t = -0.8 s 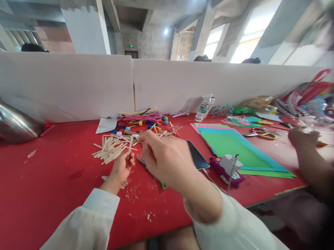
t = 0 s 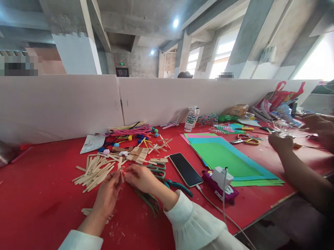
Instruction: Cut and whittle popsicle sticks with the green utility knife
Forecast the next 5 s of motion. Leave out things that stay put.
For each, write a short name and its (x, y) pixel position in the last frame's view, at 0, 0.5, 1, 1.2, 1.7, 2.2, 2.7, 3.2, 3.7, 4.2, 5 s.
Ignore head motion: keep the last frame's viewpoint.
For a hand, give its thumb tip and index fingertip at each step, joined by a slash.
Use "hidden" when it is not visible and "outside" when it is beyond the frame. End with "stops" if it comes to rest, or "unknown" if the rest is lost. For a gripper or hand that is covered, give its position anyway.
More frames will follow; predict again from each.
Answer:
thin wooden stick piece: (120, 166) (118, 168) (115, 173) (118, 171) (122, 177) (123, 176) (126, 181) (126, 178) (126, 179) (126, 182) (124, 182)
cross of wooden popsicle sticks: (155, 147) (147, 151) (134, 157) (135, 163) (133, 167) (131, 170) (129, 174) (130, 175) (128, 177) (129, 181) (129, 181)
left hand: (121, 173)/(118, 173) (116, 173)/(117, 170) (114, 173)/(113, 172) (116, 172)/(115, 173) (128, 178)/(124, 179) (125, 178)/(124, 174) (127, 175)/(124, 180) (128, 177)/(126, 182) (126, 176)/(124, 185) (128, 177)/(126, 184) (126, 175)/(125, 181)

